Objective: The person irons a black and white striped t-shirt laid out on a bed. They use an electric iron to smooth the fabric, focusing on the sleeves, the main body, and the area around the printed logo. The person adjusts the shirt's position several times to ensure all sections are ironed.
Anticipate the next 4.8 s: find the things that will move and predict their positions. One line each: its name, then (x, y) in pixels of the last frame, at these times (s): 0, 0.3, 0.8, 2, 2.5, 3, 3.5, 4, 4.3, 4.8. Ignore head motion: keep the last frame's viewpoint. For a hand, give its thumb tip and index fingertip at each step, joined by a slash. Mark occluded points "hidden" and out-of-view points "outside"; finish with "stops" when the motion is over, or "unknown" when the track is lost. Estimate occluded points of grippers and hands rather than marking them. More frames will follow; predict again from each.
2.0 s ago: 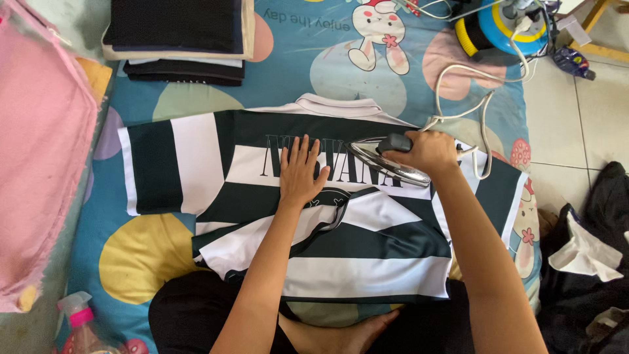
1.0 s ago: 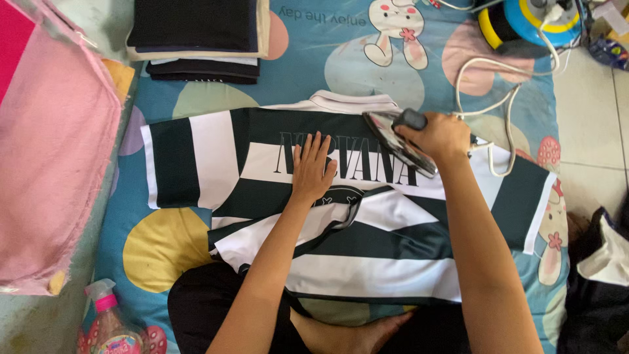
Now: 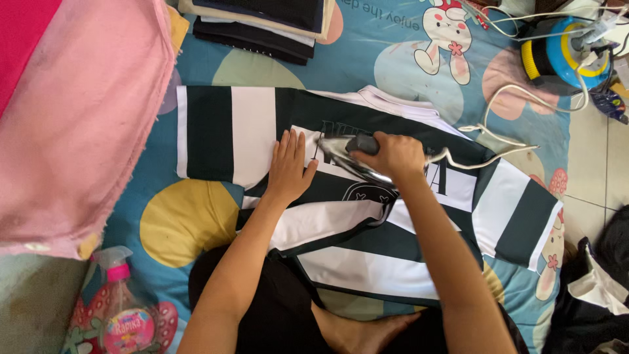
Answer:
silver electric iron with dark handle: (362, 157) (364, 146) (361, 131) (393, 125) (412, 145) (394, 132) (369, 121) (362, 130) (343, 142) (310, 117)
left hand: (315, 160)/(301, 133) (314, 162)/(301, 128) (317, 166)/(296, 127) (318, 166)/(305, 129) (316, 167)/(304, 131) (317, 168)/(303, 131) (315, 167)/(302, 131) (306, 158)/(285, 123) (275, 138)/(251, 112) (267, 142)/(243, 116)
right hand: (352, 156)/(378, 148) (354, 138)/(382, 135) (349, 130)/(375, 117) (386, 117)/(414, 116) (407, 137)/(435, 137) (383, 133)/(410, 124) (359, 116)/(387, 111) (352, 127)/(376, 119) (339, 139)/(363, 130) (300, 109)/(326, 100)

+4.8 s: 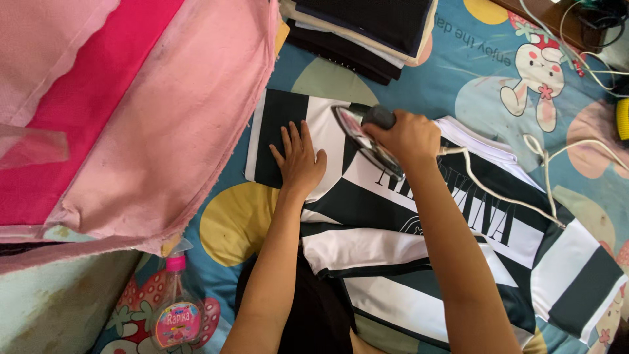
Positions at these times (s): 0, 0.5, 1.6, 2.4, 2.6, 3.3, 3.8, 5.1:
silver electric iron with dark handle: (372, 137) (360, 129) (311, 107) (302, 118) (301, 107) (292, 126) (288, 135) (309, 164)
left hand: (320, 152)/(301, 122) (307, 151)/(283, 120) (305, 153)/(280, 125) (278, 129)/(270, 102) (264, 124)/(253, 96) (262, 125)/(251, 99) (271, 141)/(262, 114) (253, 185)/(238, 156)
right hand: (365, 128)/(391, 123) (350, 122)/(378, 117) (298, 100)/(327, 93) (291, 120)/(314, 103) (288, 95)/(316, 87) (274, 120)/(303, 110) (274, 129)/(287, 105) (307, 166)/(321, 147)

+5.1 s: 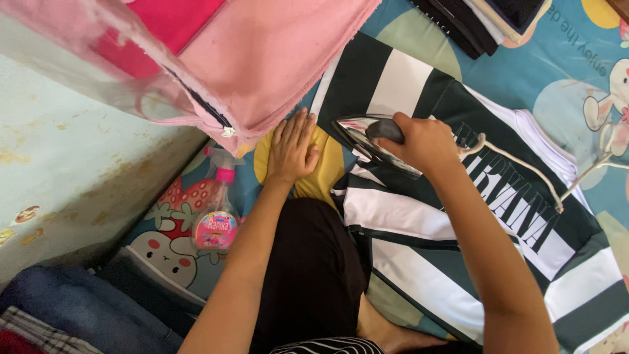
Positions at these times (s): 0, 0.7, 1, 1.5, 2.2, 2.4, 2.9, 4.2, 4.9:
silver electric iron with dark handle: (380, 142) (363, 145) (343, 128) (356, 147) (364, 134) (362, 96) (363, 121) (373, 75) (404, 134)
left hand: (314, 147)/(310, 114) (314, 151)/(308, 119) (313, 151)/(307, 118) (313, 150)/(307, 118) (312, 146)/(316, 122) (312, 149)/(316, 123) (312, 149)/(313, 124) stops
right hand: (378, 143)/(398, 128) (359, 146)/(381, 133) (336, 120)/(361, 114) (351, 140)/(374, 129) (359, 130)/(384, 121) (353, 91)/(381, 80) (357, 119)/(377, 106) (364, 58)/(389, 56) (395, 131)/(420, 124)

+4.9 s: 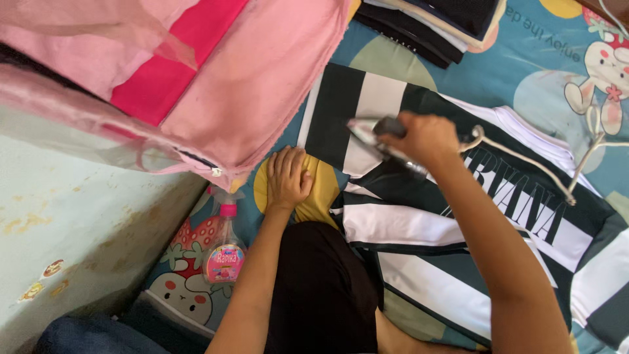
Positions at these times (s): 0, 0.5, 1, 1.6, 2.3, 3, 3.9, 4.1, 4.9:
silver electric iron with dark handle: (389, 143) (412, 166) (470, 158) (459, 154) (460, 204) (438, 184) (414, 193) (404, 190) (372, 196)
left hand: (307, 172)/(302, 150) (309, 173)/(306, 151) (378, 144)/(368, 113) (379, 152)/(370, 119) (382, 152)/(378, 119) (374, 150)/(377, 118) (338, 191)/(329, 189) (334, 200)/(327, 196) (333, 173)/(330, 161)
right hand: (380, 142)/(403, 131) (405, 171)/(422, 157) (464, 148)/(491, 147) (450, 153)/(477, 147) (449, 210)/(471, 199) (429, 191)/(451, 184) (405, 202)/(425, 188) (396, 196)/(418, 186) (361, 208)/(378, 193)

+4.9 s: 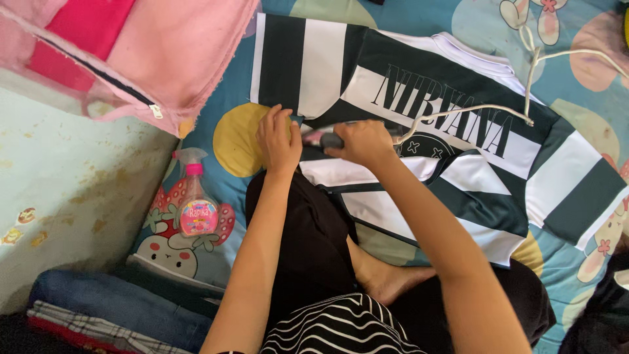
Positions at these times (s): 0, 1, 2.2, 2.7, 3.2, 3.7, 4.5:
silver electric iron with dark handle: (336, 141) (385, 133) (469, 129) (496, 150) (491, 171) (530, 141) (536, 181)
left hand: (294, 123)/(289, 111) (298, 125)/(294, 110) (392, 135)/(392, 105) (394, 135)/(395, 108) (396, 143)/(403, 117) stops
right hand: (327, 153)/(342, 136) (374, 147)/(388, 131) (454, 134)/(480, 126) (477, 157)/(505, 152) (462, 185)/(483, 179) (511, 136)/(534, 135) (510, 179)/(534, 181)

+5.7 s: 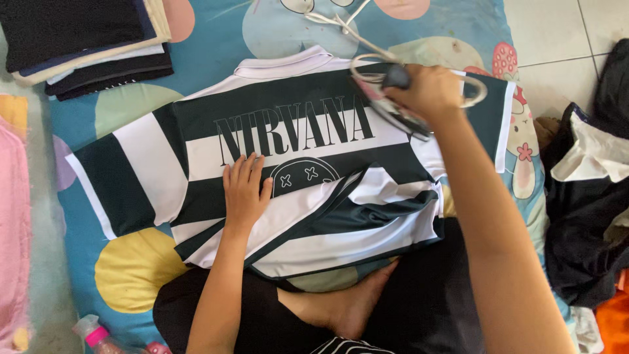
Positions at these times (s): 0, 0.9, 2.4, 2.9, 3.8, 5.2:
silver electric iron with dark handle: (395, 97) (414, 50) outside stops
black and white striped Nirvana t-shirt: (302, 172) (302, 172) (294, 167) (287, 147) (274, 85) (287, 123)
left hand: (270, 179)/(261, 158) (298, 144)/(292, 123) (166, 114)/(161, 98) (133, 86)/(130, 88) (203, 105)/(192, 82) (221, 290)/(222, 277)
right hand: (385, 94)/(409, 81) (404, 82)/(407, 60) (399, 75)/(405, 66) (410, 29)/(408, 26) (347, 75)/(355, 53) (414, 237)/(415, 222)

